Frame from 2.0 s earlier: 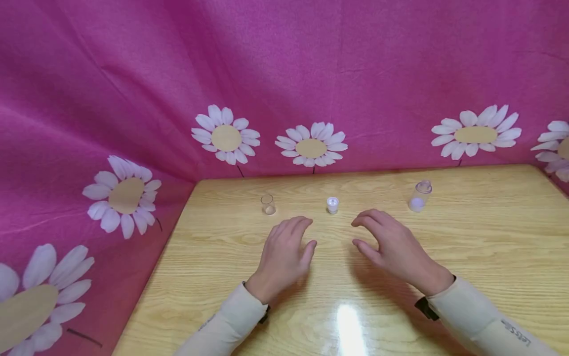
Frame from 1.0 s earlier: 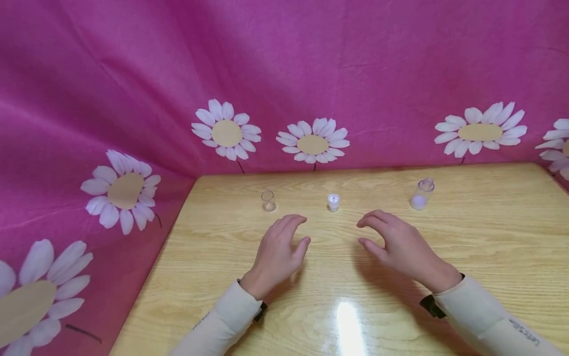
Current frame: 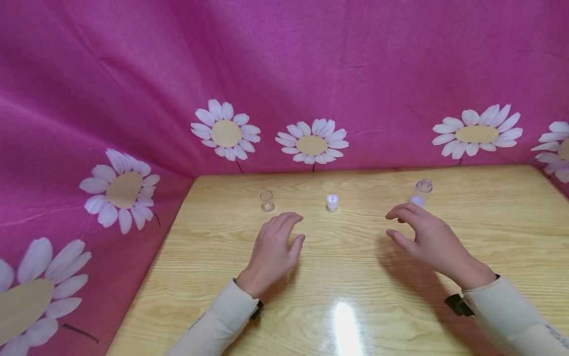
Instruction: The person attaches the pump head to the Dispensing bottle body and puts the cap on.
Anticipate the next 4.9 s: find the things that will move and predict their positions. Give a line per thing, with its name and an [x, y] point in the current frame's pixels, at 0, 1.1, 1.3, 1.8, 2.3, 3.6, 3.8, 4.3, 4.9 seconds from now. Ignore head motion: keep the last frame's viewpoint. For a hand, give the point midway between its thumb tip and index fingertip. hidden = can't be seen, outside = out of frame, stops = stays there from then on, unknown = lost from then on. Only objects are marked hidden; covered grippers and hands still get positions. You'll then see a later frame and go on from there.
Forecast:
clear dispensing bottle body: [421, 193] [421, 193] [421, 193] [421, 193] [421, 193] [420, 194] [418, 194] [411, 194] [401, 191]
right hand: [385, 224] [433, 191] [435, 189] [433, 188] [424, 191] [414, 188] [412, 189] [406, 188] [394, 187]

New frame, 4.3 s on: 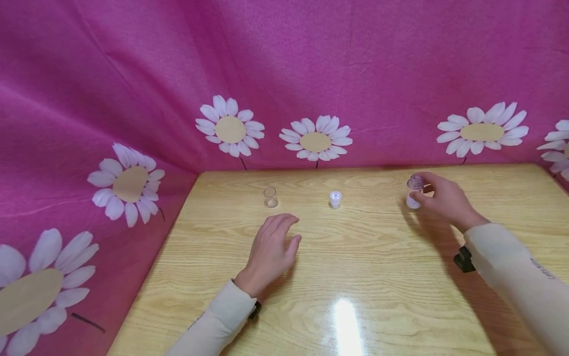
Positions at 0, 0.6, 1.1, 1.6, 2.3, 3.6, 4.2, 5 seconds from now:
clear dispensing bottle body: [414, 191] [405, 188] [392, 197] [382, 201] [373, 207] stops
white pump head: [335, 199] [335, 199] [335, 199] [335, 199] [335, 199] [335, 198] [336, 199] [312, 198]
right hand: [410, 185] [397, 184] [381, 193] [371, 198] [366, 205] stops

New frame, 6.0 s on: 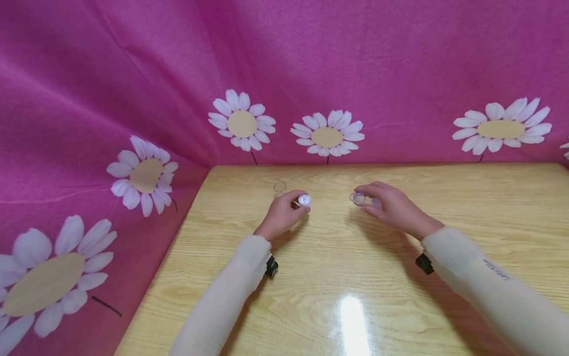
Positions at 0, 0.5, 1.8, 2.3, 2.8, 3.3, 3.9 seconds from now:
clear dispensing bottle body: [365, 201] [361, 202] [351, 201] stops
white pump head: [304, 201] [302, 204] [304, 198] [308, 197] [308, 197] [310, 199] [316, 201]
right hand: [359, 199] [355, 200] [348, 200] stops

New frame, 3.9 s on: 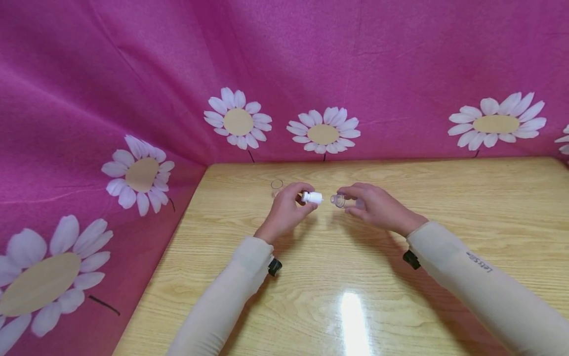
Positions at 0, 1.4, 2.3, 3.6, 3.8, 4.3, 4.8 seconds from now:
white pump head: [312, 198] [314, 200] [319, 204] [322, 204] [320, 204] [320, 206] [324, 207]
right hand: [343, 201] [337, 202] [333, 204] stops

